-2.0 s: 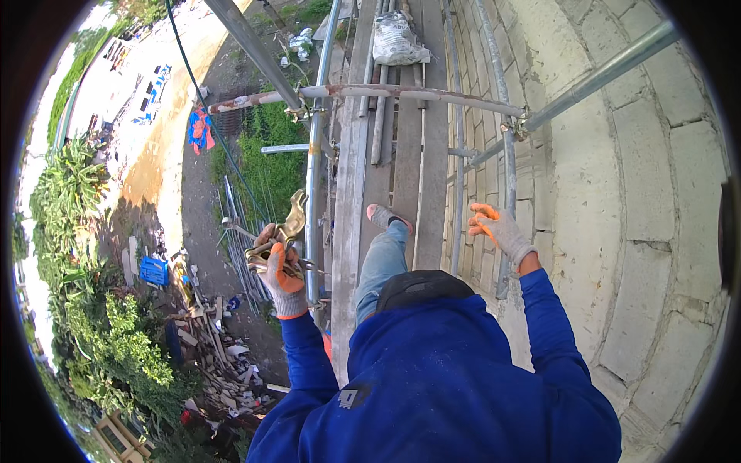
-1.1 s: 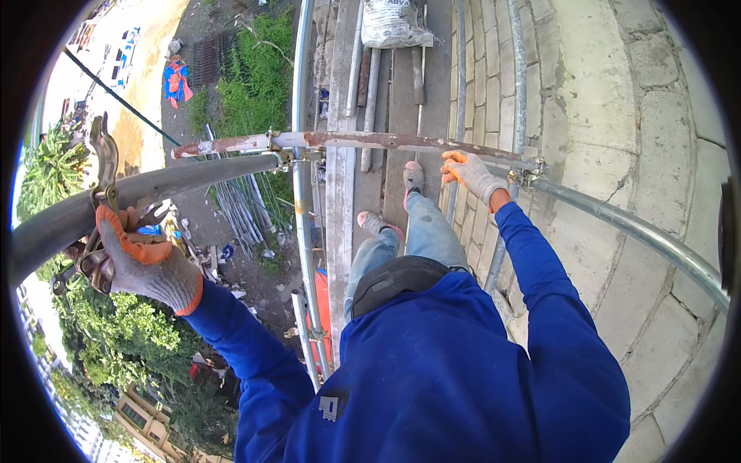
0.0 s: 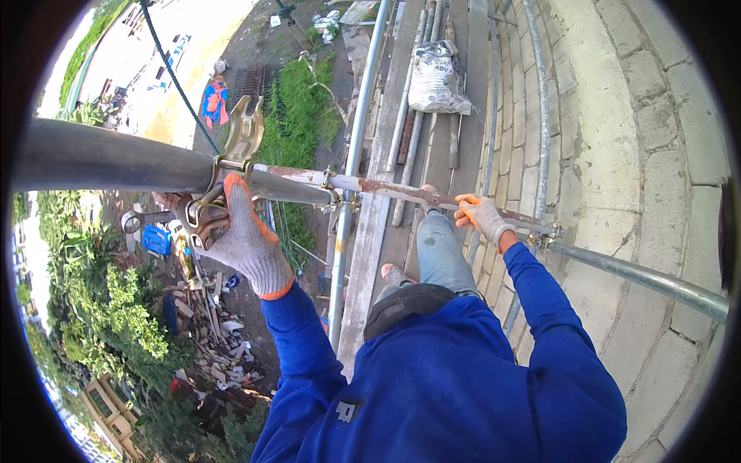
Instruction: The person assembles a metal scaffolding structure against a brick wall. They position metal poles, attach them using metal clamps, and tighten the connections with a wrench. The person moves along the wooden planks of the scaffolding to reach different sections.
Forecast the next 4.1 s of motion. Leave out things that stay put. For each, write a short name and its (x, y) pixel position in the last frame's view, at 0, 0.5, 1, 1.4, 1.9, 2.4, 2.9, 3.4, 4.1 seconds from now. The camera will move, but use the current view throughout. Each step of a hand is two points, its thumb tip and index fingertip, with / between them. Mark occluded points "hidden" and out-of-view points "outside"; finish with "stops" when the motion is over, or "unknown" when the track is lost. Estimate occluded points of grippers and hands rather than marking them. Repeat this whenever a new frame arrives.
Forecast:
brass scaffolding clamp: (226, 174) (254, 282) (275, 256) (261, 200) (268, 182) (246, 229) (357, 359) (456, 303) (474, 299)
steel combination wrench: (150, 218) hidden hidden hidden hidden hidden (382, 327) hidden hidden
left hand: (232, 187)/(217, 182) (236, 302)/(212, 298) (278, 282)/(255, 278) (266, 206)/(219, 227) (269, 193)/(213, 207) (239, 244)/(222, 248) (359, 358)/(351, 350) (454, 313)/(454, 307) (470, 309)/(470, 301)
right hand: (462, 204)/(457, 200) (351, 102)/(350, 102) (390, 176)/(390, 175) (459, 204)/(472, 212) (402, 143)/(416, 143) (380, 128)/(374, 127) (105, 206)/(86, 187) (87, 120)/(79, 135) (78, 154)/(77, 158)

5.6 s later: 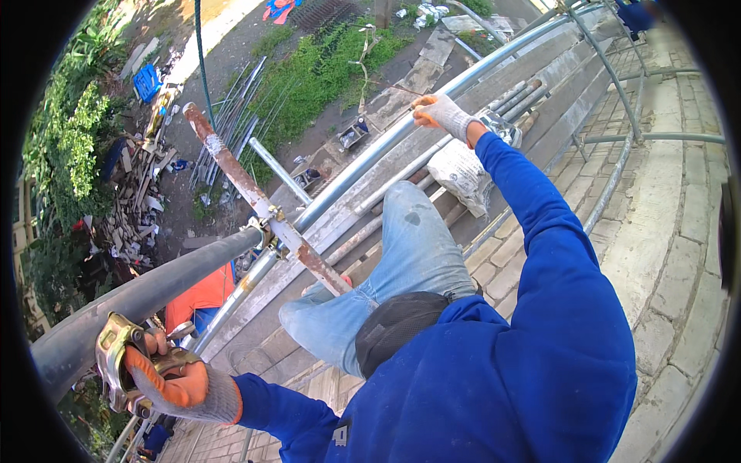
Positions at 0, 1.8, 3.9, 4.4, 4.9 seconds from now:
brass scaffolding clamp: (125, 359) hidden (334, 401) (325, 417) (313, 426)
left hand: (133, 365)/(126, 345) outside/(147, 418) (322, 404)/(316, 400) (318, 416)/(311, 410) (311, 428)/(304, 421)
right hand: (407, 113)/(405, 111) (368, 47)/(376, 52) unknown

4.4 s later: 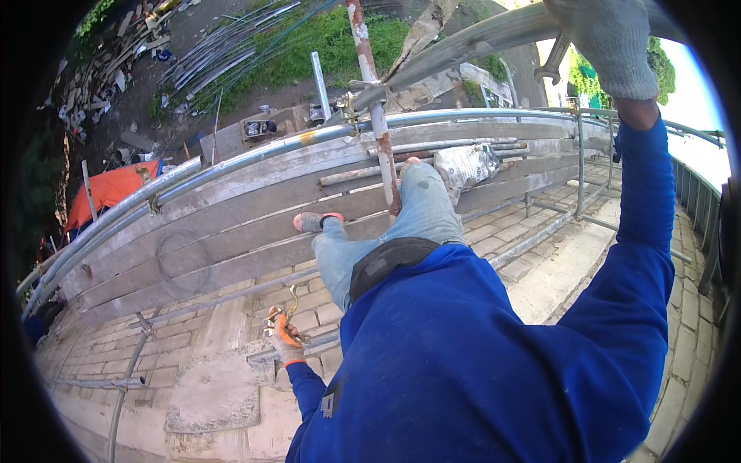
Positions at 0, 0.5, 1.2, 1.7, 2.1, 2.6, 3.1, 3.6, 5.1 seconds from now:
brass scaffolding clamp: (286, 318) (272, 325) (312, 357) (229, 361) (201, 355) (185, 389) (86, 392) hidden (74, 400)
steel combination wrench: hidden hidden hidden (224, 380) (198, 374) (182, 401) hidden hidden hidden
wrench tied with a cloth strap: (556, 56) (521, 10) outside (226, 66) (144, 132) hidden hidden hidden hidden
left hand: (280, 315)/(270, 309) (272, 326)/(261, 318) (311, 362)/(303, 358) (230, 366)/(223, 362) (202, 362)/(200, 357) (183, 399)/(177, 393) (84, 398)/(76, 384) unknown
right hand: outside outside outside (229, 58)/(248, 60) (135, 130)/(149, 130) unknown

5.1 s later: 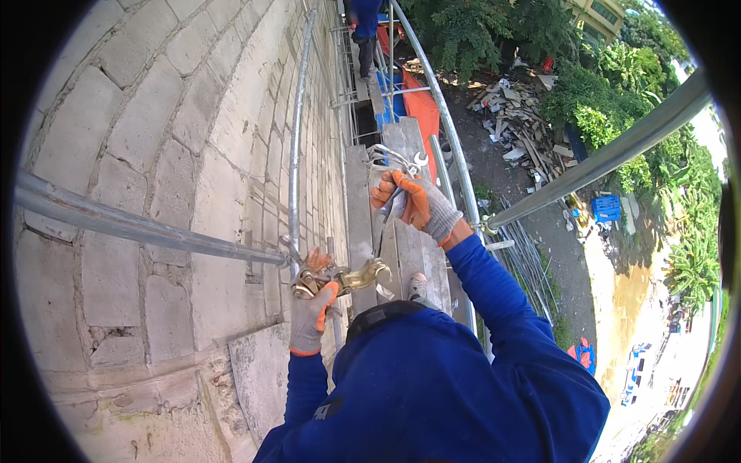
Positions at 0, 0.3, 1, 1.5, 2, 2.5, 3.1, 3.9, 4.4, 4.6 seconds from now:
brass scaffolding clamp: (338, 279) (269, 319) (186, 263) (180, 249) (179, 258) (179, 261) (172, 277) (169, 283) (166, 299) (166, 296)
steel combination wrench: hidden (229, 312) (155, 283) (164, 271) (162, 280) (159, 282) (164, 299) (173, 300) hidden hidden
wrench tied with a cloth strap: (396, 185) (405, 172) (389, 188) (396, 164) (396, 165) (396, 204) (395, 202) (395, 198) (391, 224) (389, 192)
left hand: (338, 284)/(321, 250) (264, 326)/(243, 302) (184, 273)/(175, 267) (182, 253)/(160, 260) (178, 264)/(168, 266) (188, 277)/(173, 270) (172, 288)/(165, 283) (169, 292)/(163, 287) (155, 311)/(155, 304) (155, 305)/(153, 300)
right hand: (393, 175)/(386, 182) (411, 151)/(415, 163) (394, 170)/(394, 179) (397, 152)/(396, 157) (394, 154)/(390, 157) (387, 205)/(391, 210) (395, 196)/(394, 197) (395, 192)/(394, 194) (395, 217)/(395, 220) (391, 178)/(393, 181)

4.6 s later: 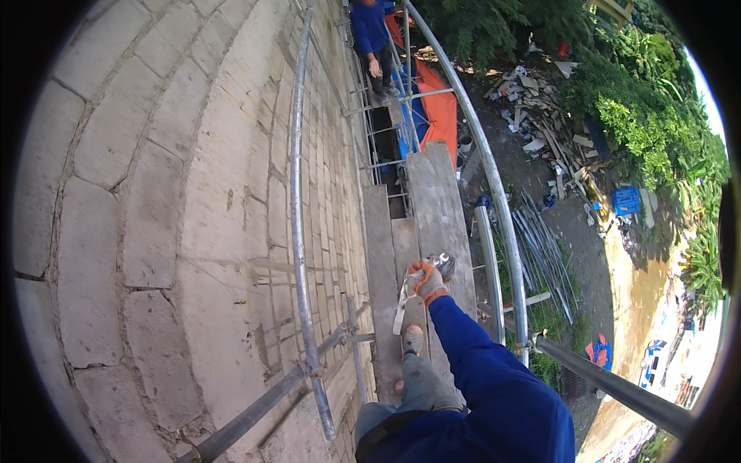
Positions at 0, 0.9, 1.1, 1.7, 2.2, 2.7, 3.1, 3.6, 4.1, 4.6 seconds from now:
brass scaffolding clamp: (198, 450) (194, 433) (194, 429) (355, 442) (451, 422) (514, 439) (481, 441) (469, 438) (472, 428) (463, 413)
steel combination wrench: hidden hidden hidden hidden (455, 402) (523, 419) (497, 432) (488, 418) (485, 396) (465, 389)
left hand: outside/(189, 460) outside/(190, 453) (191, 448)/(186, 435) (350, 452)/(333, 425) (458, 414)/(458, 401) (498, 452)/(504, 438) (476, 461)/(491, 438) (461, 444)/(482, 428) (467, 427)/(485, 411) (452, 405)/(473, 395)
right hand: (428, 253)/(431, 258) (444, 368)/(441, 370) (444, 346)/(444, 349) (413, 441)/(414, 414) (458, 439)/(465, 431) (509, 456)/(524, 445) (477, 455)/(487, 443) (472, 452)/(475, 444) (473, 444)/(494, 418) (474, 428)/(478, 423)

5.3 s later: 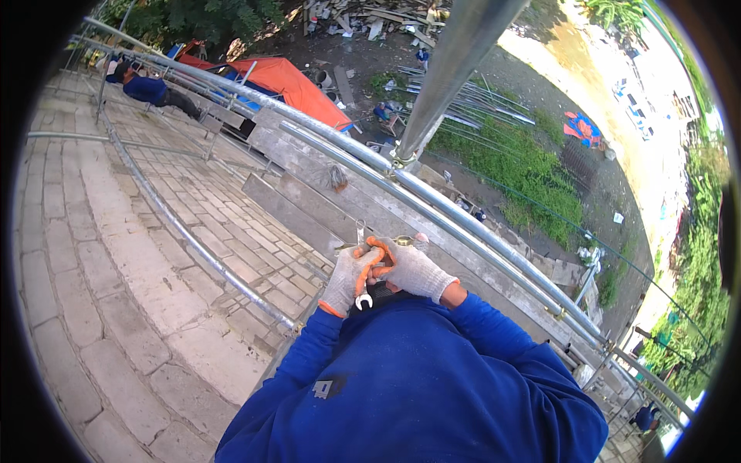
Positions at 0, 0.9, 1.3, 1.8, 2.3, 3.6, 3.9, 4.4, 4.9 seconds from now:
brass scaffolding clamp: (388, 245) (236, 168) (253, 121) hidden hidden (292, 135) (289, 136) (294, 124) (295, 118)
long galvanized steel pole: (475, 245) (475, 245) (475, 245) (475, 245) (475, 245) (344, 161) (340, 154) (348, 150) (364, 150)
left hand: (380, 255)/(381, 258) (314, 257)/(322, 252) (332, 204)/(338, 201) (306, 138)/(318, 136) (306, 167)/(321, 161) (300, 144)/(310, 126) (300, 140)/(307, 122) (294, 134)/(303, 119) (295, 130)/(302, 113)
right hand: (373, 271)/(373, 244) (256, 144)/(254, 149) (262, 106)/(262, 111) (293, 130)/(293, 126) (285, 140)/(291, 135) (293, 136)/(288, 132) (288, 130)/(282, 125) (291, 111)/(287, 106) (294, 111)/(290, 106)

